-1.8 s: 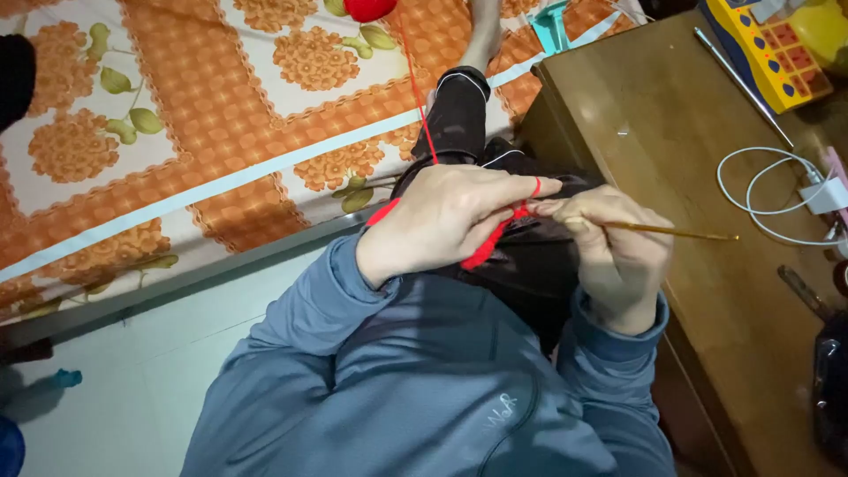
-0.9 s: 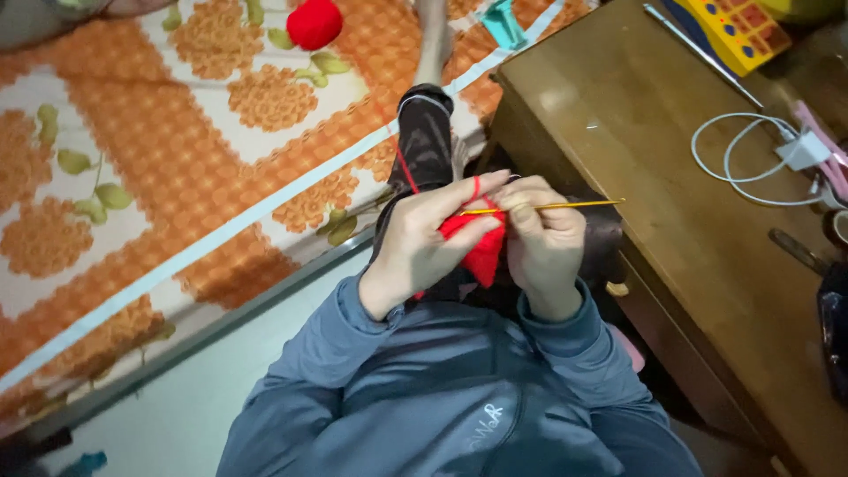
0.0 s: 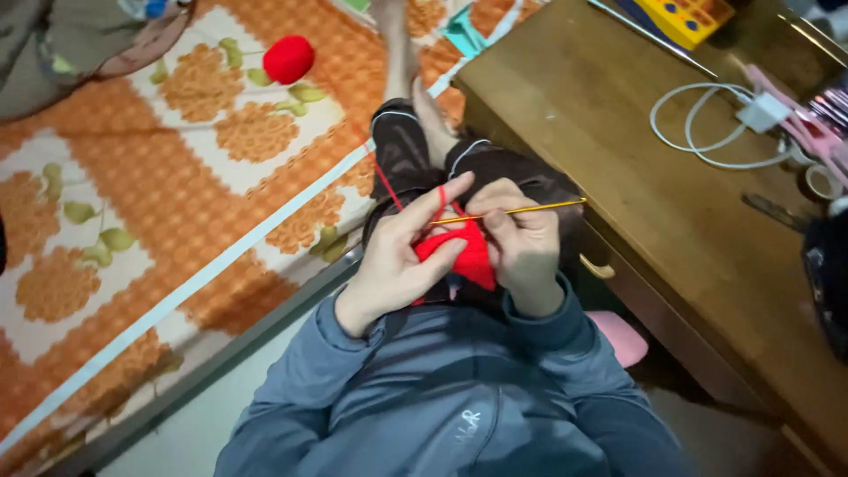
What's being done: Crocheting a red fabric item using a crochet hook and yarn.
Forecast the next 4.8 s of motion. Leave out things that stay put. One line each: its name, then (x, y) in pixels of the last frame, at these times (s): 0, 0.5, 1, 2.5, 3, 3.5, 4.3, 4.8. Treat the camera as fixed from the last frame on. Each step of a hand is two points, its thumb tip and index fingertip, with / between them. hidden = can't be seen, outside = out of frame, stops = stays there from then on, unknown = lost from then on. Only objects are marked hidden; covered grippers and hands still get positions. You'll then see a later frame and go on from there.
gold crochet hook: (507, 212) (522, 208) (526, 213) (559, 219) (551, 242) (531, 272) (550, 218) (536, 196)
red crocheted fabric piece: (461, 252) (462, 253) (454, 265) (455, 263) (455, 258) (465, 262) (464, 244) (479, 228)
left hand: (466, 238)/(466, 169) (466, 233)/(465, 175) (460, 240)/(461, 182) (452, 238)/(455, 181) (453, 235)/(456, 180) (472, 234)/(458, 169) (461, 223)/(461, 169) (485, 220)/(480, 200)
right hand: (483, 208)/(472, 207) (513, 203)/(495, 207) (516, 213)/(497, 220) (513, 216)/(525, 212) (492, 226)/(504, 228) (489, 246)/(491, 245) (527, 212)/(525, 213) (527, 192)/(521, 178)

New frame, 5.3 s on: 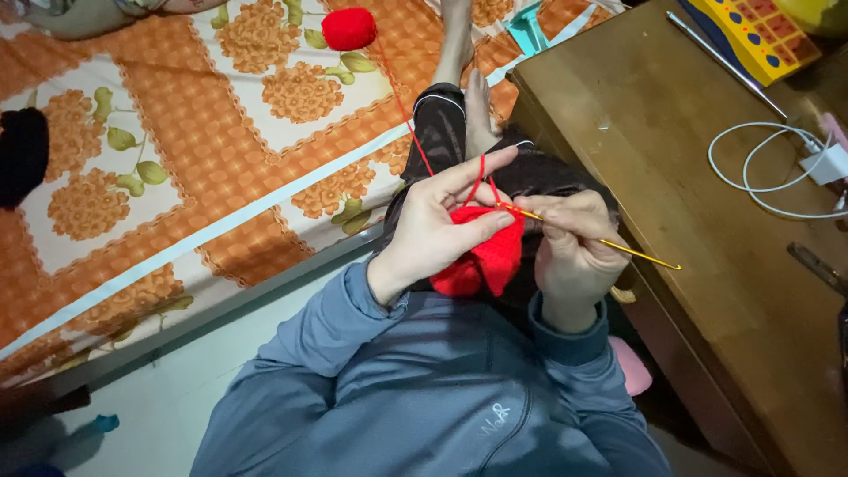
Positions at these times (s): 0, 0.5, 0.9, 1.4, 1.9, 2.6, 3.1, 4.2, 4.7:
gold crochet hook: (592, 237) (610, 240) (606, 221) (580, 226) (596, 202) (620, 217) (597, 273) (598, 220) (571, 198)
red crocheted fabric piece: (485, 249) (474, 255) (470, 266) (504, 241) (502, 251) (500, 250) (509, 242) (516, 232) (517, 225)
left hand: (514, 222)/(509, 151) (499, 230)/(515, 170) (493, 248)/(526, 195) (529, 226)/(533, 169) (504, 228)/(519, 179) (500, 227)/(512, 173) (509, 224)/(513, 169) (513, 214)/(521, 184) (512, 207)/(513, 170)
right hand: (540, 221)/(545, 217) (551, 225)/(552, 215) (574, 224)/(561, 226) (546, 218)/(545, 215) (578, 198)/(572, 197) (587, 207)/(581, 209) (542, 235)/(540, 229) (585, 212)/(576, 212) (575, 196)/(572, 182)

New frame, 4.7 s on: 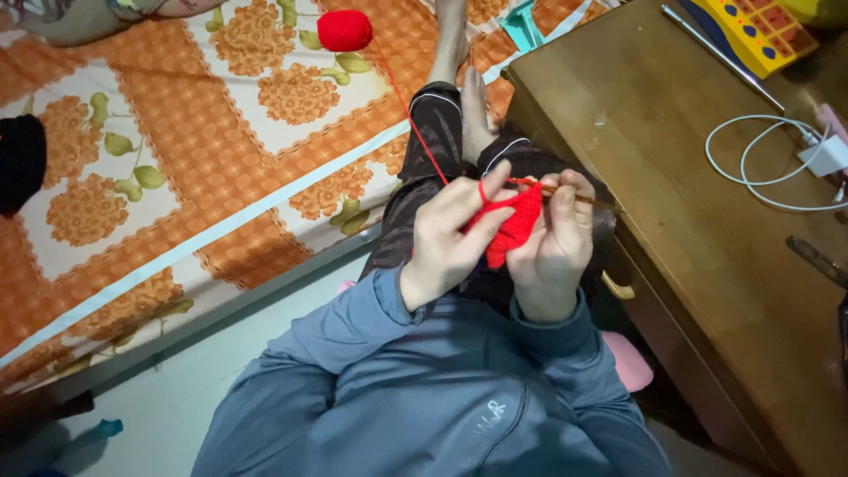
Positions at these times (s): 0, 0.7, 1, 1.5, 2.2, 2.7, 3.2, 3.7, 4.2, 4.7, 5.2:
gold crochet hook: (567, 195) (605, 238) (613, 240) (613, 250) (606, 215) (581, 235) (582, 200) (600, 211) (609, 223) (606, 238) (561, 262)
red crocheted fabric piece: (513, 223) (483, 249) (472, 258) (470, 261) (462, 265) (493, 234) (492, 246) (490, 246) (491, 243) (493, 240) (504, 238)
left hand: (507, 205)/(506, 168) (508, 226)/(508, 152) (501, 240)/(521, 170) (498, 238)/(523, 171) (494, 250)/(528, 194) (512, 216)/(507, 160) (492, 218)/(501, 166) (489, 218)/(498, 167) (490, 220)/(497, 167) (490, 215)/(499, 169) (506, 222)/(500, 164)
right hand: (571, 193)/(567, 179) (570, 223)/(553, 219) (578, 224)/(562, 227) (580, 239)/(567, 239) (576, 219)/(561, 226) (536, 215)/(534, 217) (569, 194)/(562, 196) (581, 202)/(571, 205) (582, 207)/(571, 209) (567, 219)/(559, 222) (531, 228)/(529, 227)

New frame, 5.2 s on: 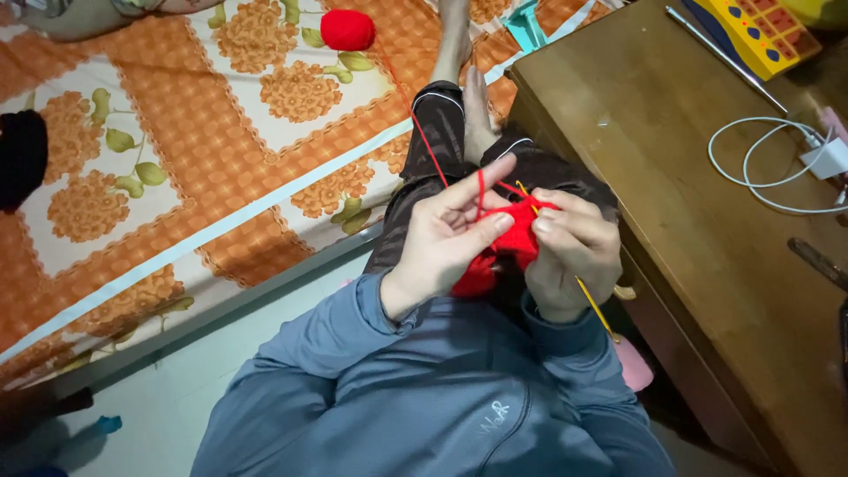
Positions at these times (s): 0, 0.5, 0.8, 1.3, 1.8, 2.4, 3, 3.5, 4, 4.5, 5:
gold crochet hook: (567, 262) (608, 257) (594, 218) (580, 224) (582, 207) (607, 241) (614, 234) (607, 221) (591, 230) (586, 200) (601, 207)
red crocheted fabric piece: (510, 237) (492, 243) (496, 234) (519, 222) (510, 228) (484, 251) (472, 270) (469, 265) (506, 242) (502, 251) (497, 249)
left hand: (512, 221)/(506, 163) (493, 210)/(497, 163) (494, 205)/(502, 164) (505, 210)/(528, 192) (507, 206)/(504, 152) (507, 230)/(514, 161) (496, 255)/(532, 200) (496, 252)/(524, 196) (527, 227)/(526, 165) (503, 227)/(515, 179) (496, 223)/(508, 177)
right hand: (537, 228)/(536, 226) (574, 236)/(561, 236) (590, 211)/(576, 217) (553, 204)/(550, 201) (578, 203)/(573, 194) (578, 232)/(560, 222) (590, 238)/(562, 240) (587, 219)/(568, 226) (551, 216)/(546, 215) (579, 193)/(568, 195) (585, 196)/(572, 199)

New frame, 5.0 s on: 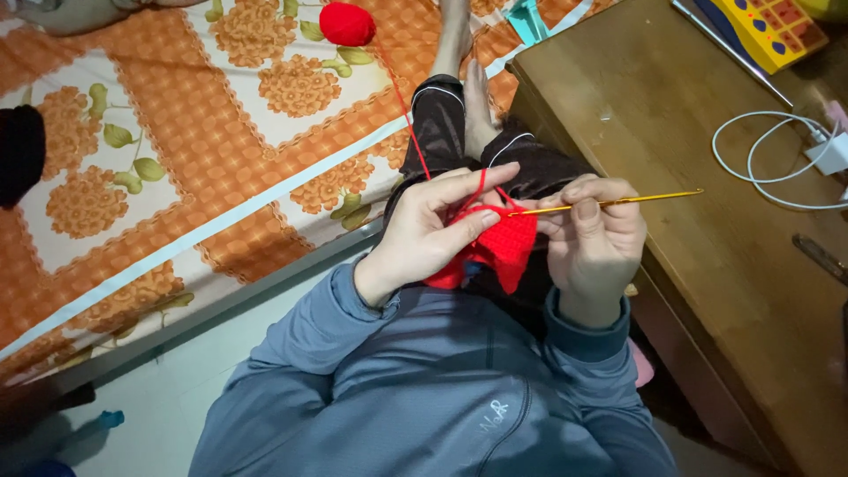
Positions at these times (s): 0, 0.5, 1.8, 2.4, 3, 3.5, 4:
gold crochet hook: (604, 203) (614, 226) (590, 280) (603, 229) (581, 222) (574, 191) (585, 207)
red crocheted fabric piece: (498, 245) (498, 240) (505, 252) (507, 235) (525, 233) (515, 234) (512, 239)
left hand: (498, 219)/(510, 171) (495, 212)/(505, 163) (512, 214)/(515, 165) (507, 201)/(519, 168) (514, 204)/(531, 186) (514, 199)/(509, 148) (519, 208)/(504, 140)
right hand: (588, 192)/(575, 195) (584, 207)/(571, 209) (554, 252)/(544, 245) (587, 220)/(574, 222) (561, 211)/(550, 204) (576, 186)/(560, 177) (580, 198)/(557, 195)

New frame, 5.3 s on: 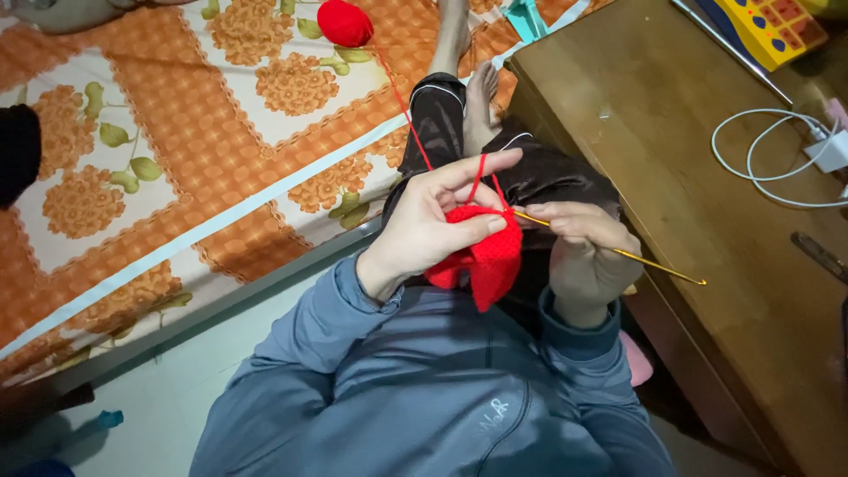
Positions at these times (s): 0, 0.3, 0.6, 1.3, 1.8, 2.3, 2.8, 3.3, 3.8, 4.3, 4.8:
gold crochet hook: (607, 246) (617, 233) (615, 214) (581, 213) (579, 200) (597, 203) (616, 218) (618, 213) (618, 221) (598, 258) (575, 264)
red crocheted fabric piece: (485, 253) (479, 262) (476, 269) (506, 236) (507, 247) (501, 252) (502, 248) (501, 250) (502, 246) (505, 242) (505, 250)
left hand: (506, 224)/(511, 151) (499, 233)/(519, 168) (502, 243)/(533, 181) (529, 222)/(529, 152) (505, 218)/(513, 164) (500, 216)/(509, 164) (495, 217)/(505, 165) (495, 215)/(507, 166) (496, 216)/(508, 167) (498, 211)/(509, 161) (519, 220)/(520, 167)
right hand: (568, 235)/(550, 225) (587, 231)/(560, 228) (594, 220)/(566, 223) (561, 211)/(546, 209) (560, 193)/(557, 197) (584, 195)/(580, 195) (588, 200)/(586, 203) (585, 200)/(579, 207) (585, 202)/(579, 209) (540, 222)/(541, 222) (540, 236)/(543, 234)

